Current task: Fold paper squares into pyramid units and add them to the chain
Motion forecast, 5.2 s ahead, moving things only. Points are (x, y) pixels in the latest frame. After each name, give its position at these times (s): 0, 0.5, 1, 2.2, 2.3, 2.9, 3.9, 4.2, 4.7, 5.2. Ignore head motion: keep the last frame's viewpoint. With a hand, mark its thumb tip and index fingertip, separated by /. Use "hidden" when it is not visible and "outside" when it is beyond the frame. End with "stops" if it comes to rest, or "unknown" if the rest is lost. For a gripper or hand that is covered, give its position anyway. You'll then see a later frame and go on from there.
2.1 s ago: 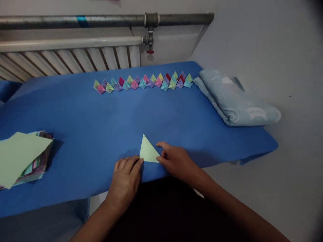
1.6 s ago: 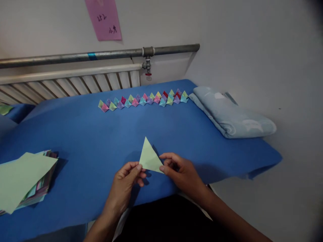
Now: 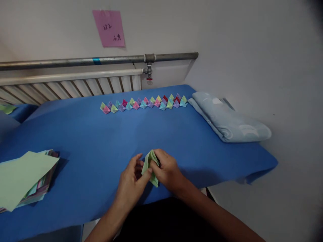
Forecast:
light green folded origami paper: (150, 167) (149, 170) (150, 170) (149, 179) (147, 175) (149, 166) (153, 168) (156, 174) (154, 178) (152, 168)
left hand: (150, 167)/(144, 154) (139, 165)/(144, 160) (141, 161)/(145, 161) (144, 162)/(143, 172) (141, 159)/(140, 168) (147, 165)/(144, 173) (144, 167)/(141, 172) (146, 171)/(142, 175) (150, 167)/(150, 176) (147, 161)/(147, 168)
right hand: (154, 160)/(151, 162) (153, 161)/(147, 158) (159, 165)/(146, 163) (149, 176)/(152, 178) (149, 178)/(149, 179) (150, 170)/(150, 170) (155, 162)/(156, 160) (153, 162)/(152, 164) (150, 164)/(153, 169) (153, 166)/(152, 170)

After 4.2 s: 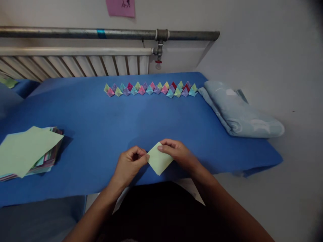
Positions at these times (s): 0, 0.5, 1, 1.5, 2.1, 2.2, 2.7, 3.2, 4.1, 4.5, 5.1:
light green folded origami paper: (159, 159) (158, 162) (156, 153) (155, 151) (154, 155) stops
left hand: (150, 155)/(146, 159) (155, 152)/(153, 160) (151, 145)/(151, 152) (150, 144)/(149, 152) (150, 147)/(147, 156) (150, 148)/(145, 157) (145, 152)/(147, 151) (148, 167)/(152, 157) (145, 158)/(149, 158) (144, 155)/(144, 158) (144, 153)/(144, 157)
right hand: (157, 147)/(156, 149) (155, 149)/(157, 154) (158, 151)/(156, 155) (156, 158)/(156, 162) (159, 149)/(159, 143) (160, 149)/(159, 145) (163, 152)/(158, 155) (161, 166)/(156, 159) (163, 156)/(159, 156) (161, 151)/(160, 154) (161, 150)/(161, 154)

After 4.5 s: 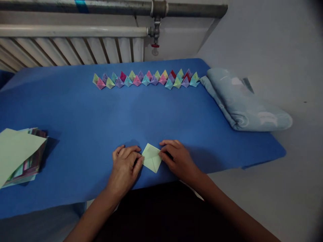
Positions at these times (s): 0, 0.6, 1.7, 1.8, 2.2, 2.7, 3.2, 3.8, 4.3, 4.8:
left hand: (142, 156)/(142, 159) (142, 154)/(142, 159) (142, 154)/(141, 157) (141, 155)/(146, 151) (138, 162)/(151, 156) (141, 164)/(148, 160) (146, 166)/(149, 157) (144, 162)/(148, 158) (143, 159)/(146, 158) (143, 157)/(142, 157)
right hand: (161, 151)/(160, 154) (160, 149)/(160, 154) (162, 149)/(163, 154) (162, 149)/(163, 153) (165, 148)/(163, 152) (159, 157)/(152, 159) (157, 165)/(152, 157) (154, 166)/(151, 155) (153, 158)/(151, 158) (150, 154)/(151, 156)

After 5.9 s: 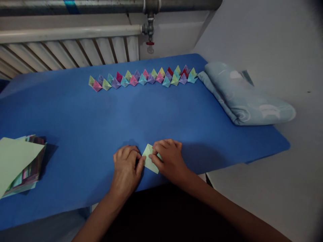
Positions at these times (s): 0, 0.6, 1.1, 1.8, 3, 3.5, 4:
light green folded origami paper: (151, 158) (151, 159) (151, 161) (152, 150) (155, 149) (154, 155) (154, 150)
left hand: (143, 156)/(141, 159) (144, 160)/(153, 157) (149, 148)/(149, 151) (146, 147)/(140, 146) (147, 149)/(151, 151) (147, 160)/(151, 156) (146, 153)/(146, 155)
right hand: (152, 153)/(154, 156) (152, 154)/(154, 155) (153, 154)/(155, 157) (175, 148)/(174, 146) (157, 147)/(152, 146) (164, 158)/(159, 156) (162, 151)/(162, 154)

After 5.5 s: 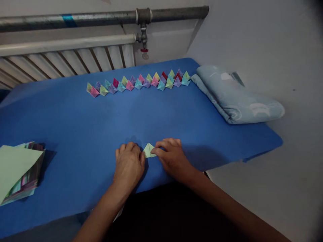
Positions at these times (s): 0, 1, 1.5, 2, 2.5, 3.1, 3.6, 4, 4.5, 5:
left hand: (142, 151)/(141, 155) (142, 153)/(137, 156) (143, 153)/(137, 157) (143, 157)/(143, 157) (141, 156)/(134, 157) (134, 157)/(138, 154) (147, 155)/(152, 153) (151, 154)/(151, 155) (149, 153)/(150, 152) (147, 153)/(148, 144)
right hand: (158, 152)/(151, 153) (152, 157)/(149, 156) (147, 153)/(151, 156) (148, 153)/(151, 156) (148, 153)/(151, 156) (148, 153)/(150, 155) (151, 153)/(149, 151) (155, 152)/(153, 148) (163, 153)/(154, 150) (157, 157)/(148, 156)

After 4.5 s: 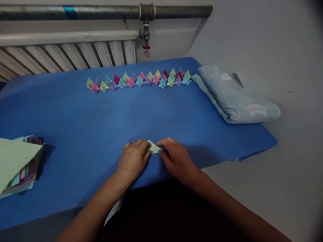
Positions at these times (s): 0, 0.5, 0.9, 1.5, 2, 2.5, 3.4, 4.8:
light green folded origami paper: (153, 147) (149, 146) (150, 145) (151, 146) (154, 148) (153, 145) (152, 141) (154, 153)
left hand: (149, 150)/(150, 148) (147, 149)/(148, 141) (151, 151)/(151, 143) (147, 151)/(150, 145) (151, 152)/(150, 150) (148, 147)/(149, 148) (148, 142)/(149, 136) (151, 148)/(152, 146)
right hand: (163, 149)/(155, 146) (157, 154)/(148, 152) (156, 154)/(148, 153) (156, 154)/(147, 151) (169, 144)/(165, 142) (169, 144)/(164, 142) (159, 142)/(154, 138) (156, 147)/(154, 152)

